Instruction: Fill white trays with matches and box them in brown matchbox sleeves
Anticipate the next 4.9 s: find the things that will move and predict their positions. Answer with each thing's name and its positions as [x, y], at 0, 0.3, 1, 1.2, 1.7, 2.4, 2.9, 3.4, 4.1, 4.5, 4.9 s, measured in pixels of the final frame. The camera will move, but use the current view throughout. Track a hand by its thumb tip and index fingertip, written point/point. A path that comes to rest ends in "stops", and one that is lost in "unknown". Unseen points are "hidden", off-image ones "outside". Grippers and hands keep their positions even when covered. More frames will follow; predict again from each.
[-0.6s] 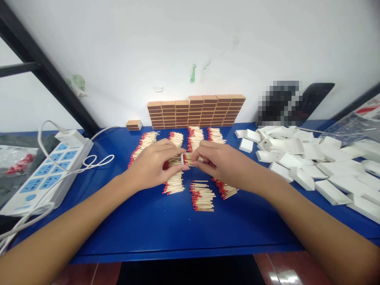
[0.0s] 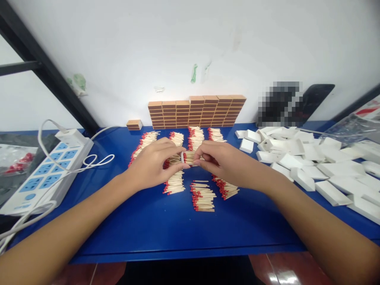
white matchbox tray: [189, 158] [188, 153] [184, 149] [185, 151] [187, 156] [191, 159] [192, 159] [192, 159] [185, 148] [186, 150] [185, 151]
small bunch of red-tipped matches: hidden hidden [196, 167] [196, 169] [190, 162] [192, 160] [192, 160] [192, 160] hidden hidden hidden
left hand: [189, 167]/[188, 153] [187, 162]/[184, 148] [181, 156]/[178, 146] [182, 159]/[178, 148] [186, 165]/[184, 153] [191, 171]/[189, 153] [191, 170]/[189, 153] [191, 169]/[189, 153] [182, 155]/[179, 144] [184, 158]/[180, 146] [183, 159]/[179, 146]
right hand: [196, 161]/[199, 166] [200, 156]/[201, 158] [202, 168]/[204, 172] [204, 171]/[204, 173] [198, 159]/[203, 164] [195, 156]/[198, 158] [195, 157]/[197, 160] [197, 155]/[198, 158] [201, 171]/[201, 172] [204, 175]/[205, 177] [203, 177]/[206, 179]

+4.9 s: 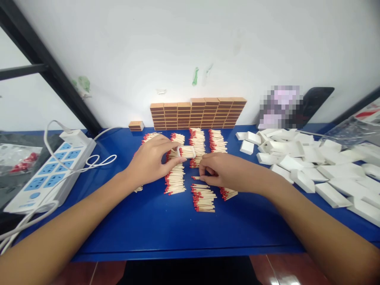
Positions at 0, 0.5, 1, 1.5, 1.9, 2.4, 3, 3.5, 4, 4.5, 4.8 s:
white matchbox tray: [186, 152] [187, 152] [195, 162] [187, 150] [187, 149] [187, 149] [187, 153] [193, 161] [194, 161] [186, 150] [187, 151]
small bunch of red-tipped matches: [198, 178] [196, 167] [194, 162] hidden hidden hidden hidden hidden hidden hidden hidden
small bunch of red-tipped matches: hidden hidden hidden hidden hidden [199, 167] [196, 160] [194, 161] [194, 161] hidden hidden
left hand: [185, 160]/[181, 147] [185, 160]/[181, 148] [193, 172]/[193, 156] [186, 158]/[181, 146] [184, 156]/[180, 145] [184, 156]/[180, 146] [185, 161]/[181, 150] [193, 171]/[191, 156] [193, 171]/[192, 155] [184, 156]/[180, 146] [185, 158]/[181, 147]
right hand: [204, 178]/[207, 179] [202, 169]/[203, 170] [198, 161]/[200, 161] [202, 160]/[203, 162] [206, 166]/[203, 170] [209, 166]/[209, 169] [202, 162]/[208, 166] [200, 162]/[204, 164] [198, 159]/[201, 163] [203, 169]/[202, 172] [202, 170]/[203, 173]

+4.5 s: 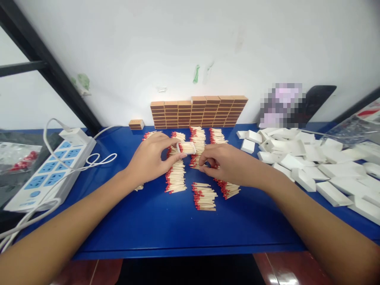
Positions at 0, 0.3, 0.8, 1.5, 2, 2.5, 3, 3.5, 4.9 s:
white matchbox tray: [187, 148] [188, 149] [189, 150] [189, 151] [189, 152] [195, 159] [195, 160] [195, 159] [192, 151]
small bunch of red-tipped matches: [197, 167] [197, 168] [196, 168] [197, 171] [196, 165] [195, 159] [195, 160] hidden hidden
left hand: [184, 155]/[181, 144] [186, 157]/[182, 145] [187, 158]/[183, 145] [187, 159]/[183, 146] [188, 160]/[183, 149] [193, 169]/[192, 153] [194, 169]/[193, 154] [195, 169]/[193, 154] [191, 160]/[189, 146]
right hand: [204, 167]/[203, 170] [203, 168]/[203, 172] [201, 168]/[205, 172] [202, 170]/[205, 174] [202, 163]/[206, 167] [198, 156]/[201, 159] [200, 156]/[202, 154] [196, 157]/[198, 152] [230, 125]/[232, 129]

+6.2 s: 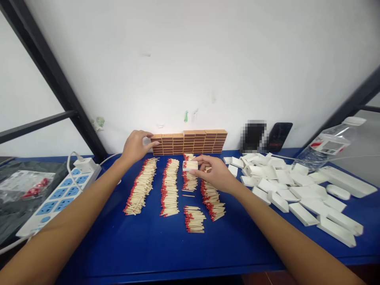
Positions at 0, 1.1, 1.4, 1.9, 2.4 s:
white matchbox tray: [190, 165] [195, 160] [194, 159] [193, 162] [190, 163]
brown matchbox sleeve: [156, 137] [157, 133] [177, 156] [179, 159] [179, 162]
left hand: [160, 142]/[154, 138] [154, 134]/[149, 130] [172, 160]/[166, 153] [173, 162]/[167, 157] [176, 168]/[168, 157]
right hand: [189, 172]/[191, 163] [194, 164]/[196, 157] [191, 163]/[195, 157] [189, 166]/[193, 160] [187, 171]/[190, 160]

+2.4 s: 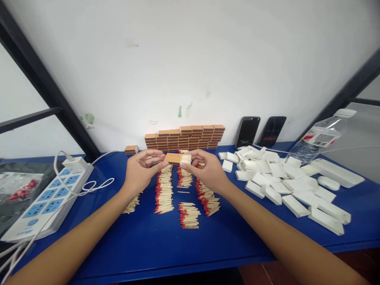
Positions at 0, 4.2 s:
brown matchbox sleeve: [173, 158] [131, 147]
left hand: [170, 164]/[162, 154] [137, 149]/[122, 150]

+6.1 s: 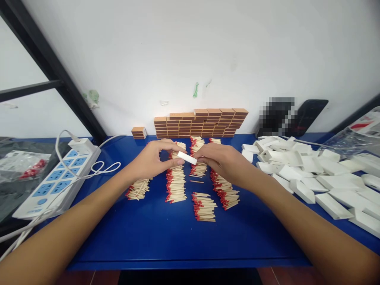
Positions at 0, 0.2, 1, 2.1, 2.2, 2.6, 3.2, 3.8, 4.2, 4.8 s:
left hand: [185, 161]/[189, 153] [185, 157]/[188, 154] [183, 161]/[183, 146] [193, 171]/[191, 154] [193, 171]/[191, 153] [194, 172]/[192, 154] [187, 162]/[185, 147] stops
right hand: [201, 158]/[194, 163] [200, 159]/[193, 163] [203, 164]/[206, 166] [198, 164]/[199, 167] [197, 164]/[199, 167] [195, 162]/[195, 164] [204, 156]/[205, 159] [205, 172]/[205, 177] [201, 181]/[203, 184] [199, 182]/[202, 182]

